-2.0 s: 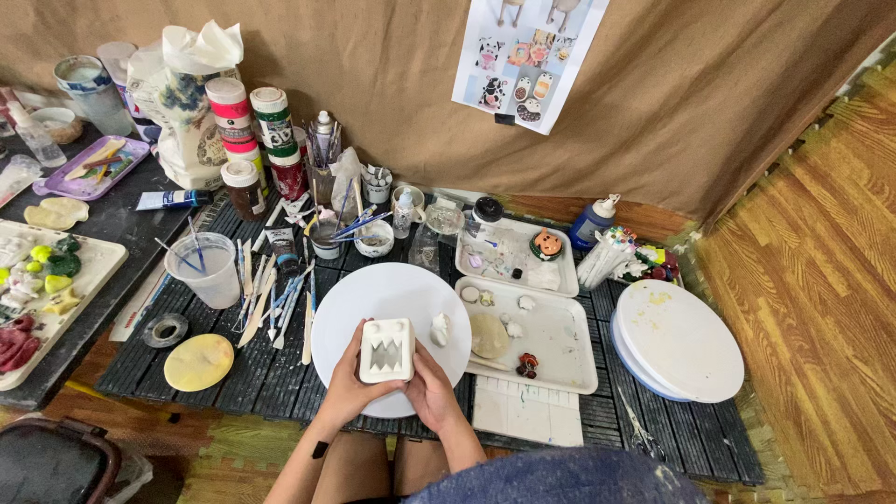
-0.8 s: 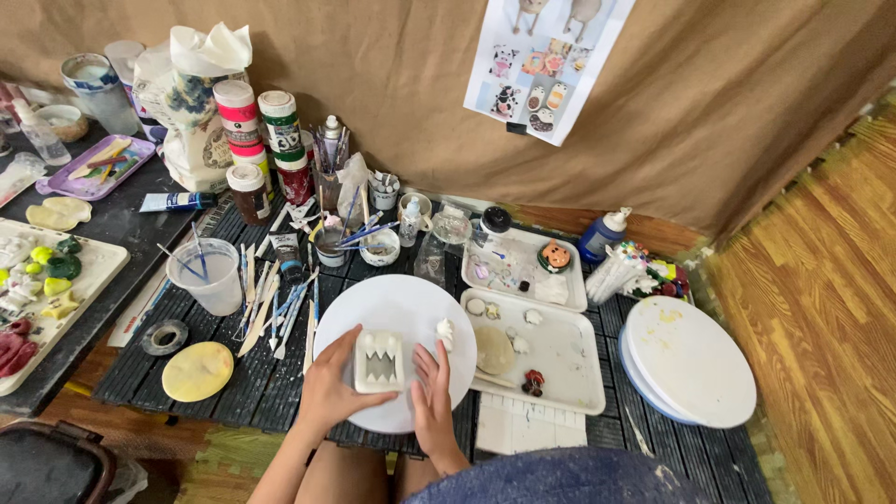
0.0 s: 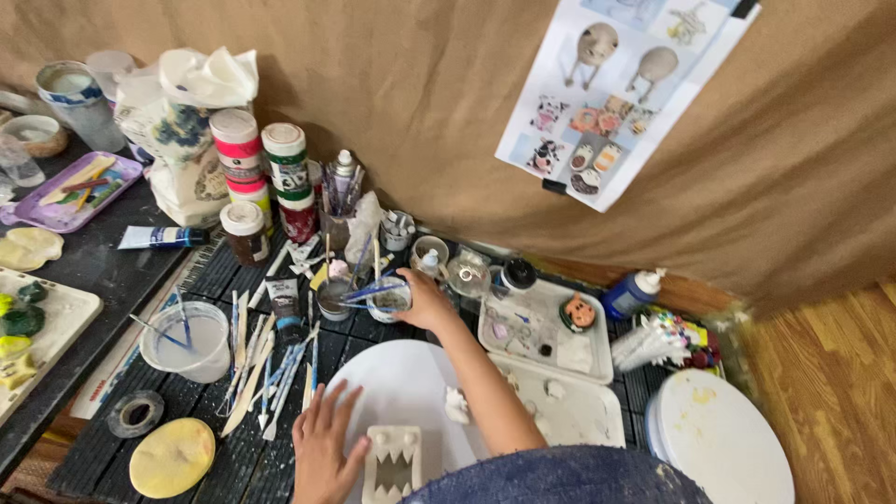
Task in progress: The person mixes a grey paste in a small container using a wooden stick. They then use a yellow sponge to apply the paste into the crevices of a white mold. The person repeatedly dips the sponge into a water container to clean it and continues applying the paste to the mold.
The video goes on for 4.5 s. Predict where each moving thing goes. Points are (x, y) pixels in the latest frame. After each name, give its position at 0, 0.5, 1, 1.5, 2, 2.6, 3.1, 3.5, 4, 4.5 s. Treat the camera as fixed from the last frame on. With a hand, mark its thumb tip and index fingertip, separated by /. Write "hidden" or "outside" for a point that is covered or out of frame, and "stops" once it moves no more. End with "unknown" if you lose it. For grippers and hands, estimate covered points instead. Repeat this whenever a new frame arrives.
white toothed mold: (392, 463) (401, 437) (413, 376) (405, 380) stops
small cup of grey paste: (388, 298) (393, 298) (481, 345) (382, 495) (396, 460) (386, 464) (385, 460) (385, 461) stops
flat wooden stirring stick: (377, 260) (383, 256) (484, 305) (362, 471) (380, 418) (383, 422) (398, 419) (400, 419) (376, 430) (371, 431)
left hand: (372, 433)/(356, 386) (393, 479)/(383, 389) (412, 408)/(396, 336) (369, 493)/(372, 455) (373, 442)/(377, 416) outside/(363, 418) (412, 490)/(367, 424) (406, 490)/(370, 423) (401, 500)/(360, 438) (403, 501)/(361, 436)
right hand: (393, 315)/(400, 272) (393, 322)/(404, 275) (471, 387)/(485, 310) outside/(388, 450) (391, 502)/(425, 426) (425, 469)/(428, 436) (417, 477)/(418, 456) (414, 487)/(408, 470) (417, 457)/(408, 430) (410, 442)/(393, 426)

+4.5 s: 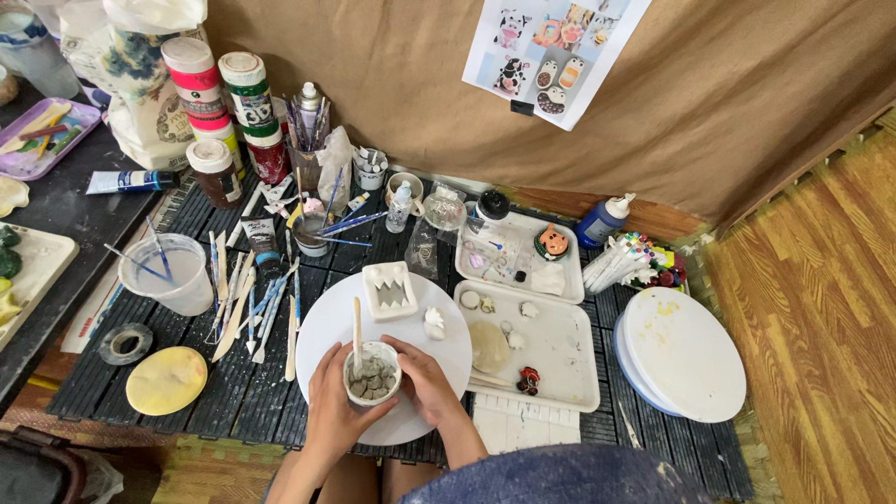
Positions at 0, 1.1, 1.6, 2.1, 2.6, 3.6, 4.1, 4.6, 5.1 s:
flat wooden stirring stick: (357, 333) (364, 339) (374, 349) (369, 352) (367, 331) (382, 351) (341, 354) (360, 343) (365, 343)
left hand: (391, 403)/(349, 346) (404, 398)/(359, 349) (399, 402)/(363, 349) (397, 401)/(361, 357) (399, 403)/(359, 343) (371, 363)/(371, 351) (344, 361)/(345, 347) (365, 363)/(362, 341) (368, 366)/(370, 354)
right hand: (398, 354)/(381, 341) (400, 366)/(388, 338) (380, 351)/(374, 338) (378, 348)/(366, 337) (376, 345)/(371, 337) (381, 358)/(378, 349) (370, 375)/(372, 353) (379, 365)/(380, 351) (381, 367)/(383, 355)

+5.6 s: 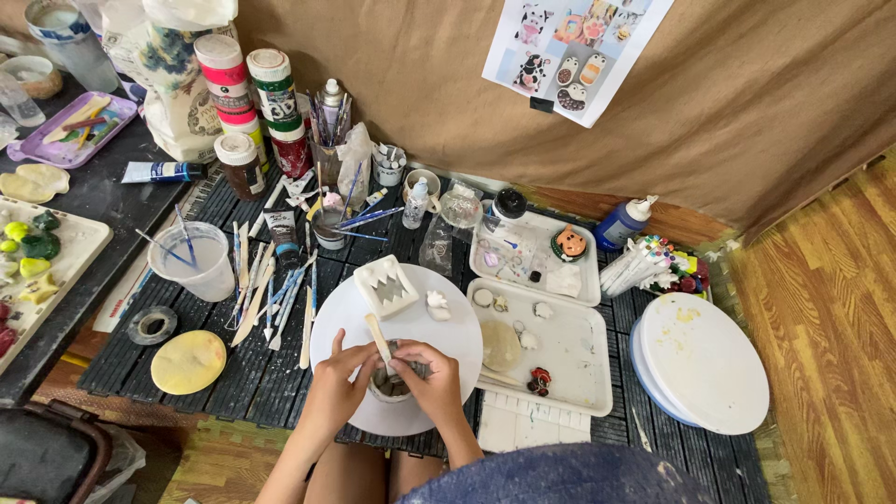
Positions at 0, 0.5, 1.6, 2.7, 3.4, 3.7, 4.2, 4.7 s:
flat wooden stirring stick: (379, 342) (386, 339) (390, 338) (409, 349) (378, 341) (394, 348) (422, 345) (399, 345)
left hand: (375, 361)/(382, 344) (383, 363)/(384, 351) (383, 358)/(388, 349) (399, 357)/(393, 354) (374, 349)/(380, 341) (388, 365)/(388, 351) (406, 373)/(402, 362) (401, 363)/(398, 359)
right hand: (393, 363)/(398, 353) (397, 364)/(396, 352) (398, 362)/(398, 352) (409, 359)/(412, 354) (401, 363)/(399, 353) (402, 365)/(404, 357) (427, 359)/(421, 353) (411, 365)/(411, 359)

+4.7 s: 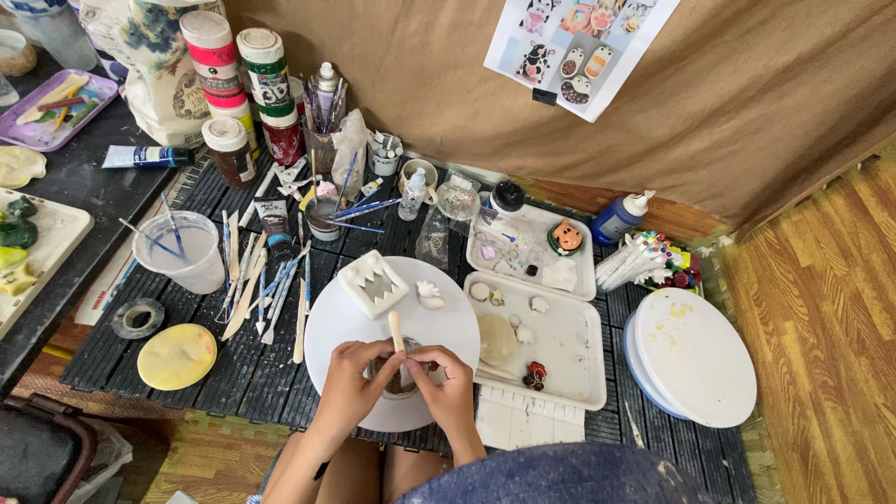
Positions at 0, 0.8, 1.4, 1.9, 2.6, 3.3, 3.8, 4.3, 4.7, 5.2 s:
flat wooden stirring stick: (398, 340) (370, 332) (358, 381) (325, 379) (332, 409) (377, 403) stops
wooden sculpting knife: (300, 322) (300, 322) (300, 322) (300, 322) (300, 322) (299, 322) (403, 350) (447, 352) (436, 351) (444, 349)
left hand: (400, 360)/(397, 355) (378, 345)/(375, 336) (362, 387)/(359, 376) (337, 389)/(339, 376) (374, 407)/(375, 381) (296, 337)/(285, 333) (386, 365)/(386, 351) (418, 366)/(413, 364) (413, 374)/(407, 371) (403, 367)/(400, 351)
right hand: (410, 361)/(409, 355) (406, 367)/(407, 354) (406, 364)/(412, 351) (407, 369)/(410, 362) (387, 394)/(385, 369) (423, 383)/(415, 361) (430, 357)/(425, 341) (441, 346)/(437, 356) (428, 347)/(428, 358) (442, 345)/(437, 354)

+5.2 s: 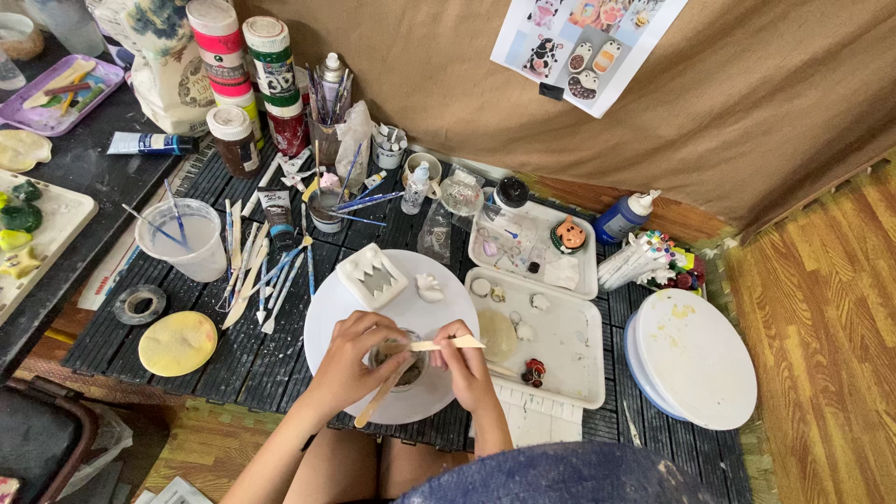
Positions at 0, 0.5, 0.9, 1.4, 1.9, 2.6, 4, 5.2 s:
wooden sculpting knife: (445, 343) (428, 338) (417, 347) (425, 346) (427, 344) (416, 347) (417, 346) (508, 370)
left hand: (405, 359)/(402, 343) (405, 348)/(408, 328) (398, 345)/(407, 335) (401, 344)/(405, 342) (413, 357)/(415, 345) (412, 360)/(416, 351) (410, 350)/(414, 353) (396, 394)/(403, 378)
right hand: (444, 339)/(439, 348) (448, 341)/(442, 342) (440, 349)/(436, 353) (446, 349)/(441, 352) (448, 350)/(444, 353) (434, 354)/(433, 355) (419, 366)/(425, 366) (480, 358)/(471, 358)

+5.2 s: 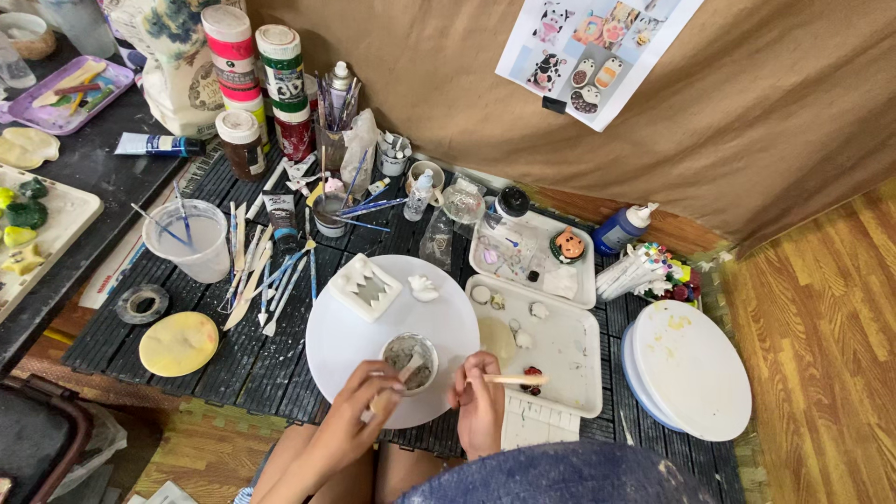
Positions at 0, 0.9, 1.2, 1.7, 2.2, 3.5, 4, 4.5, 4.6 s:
flat wooden stirring stick: (393, 385) (397, 373) (390, 375) (396, 373) (408, 378) (399, 373) (403, 371) (416, 374) (417, 372)
wooden sculpting knife: (507, 379) (424, 427) (429, 428) (412, 436) (430, 437) (418, 435) (424, 433) stops
left hand: (395, 403)/(402, 387) (382, 399)/(380, 373) (377, 402)/(388, 390) (380, 395)/(377, 392) (400, 398)/(410, 404) (401, 390)/(390, 402) (388, 396)/(395, 390) stops
right hand: (479, 368)/(469, 367) (412, 414)/(409, 401) (410, 412)/(414, 408) (394, 421)/(403, 415) (413, 419)/(420, 424) (403, 406)/(411, 409) (403, 416)/(413, 416) (408, 410)/(421, 413) (411, 408)/(421, 409)

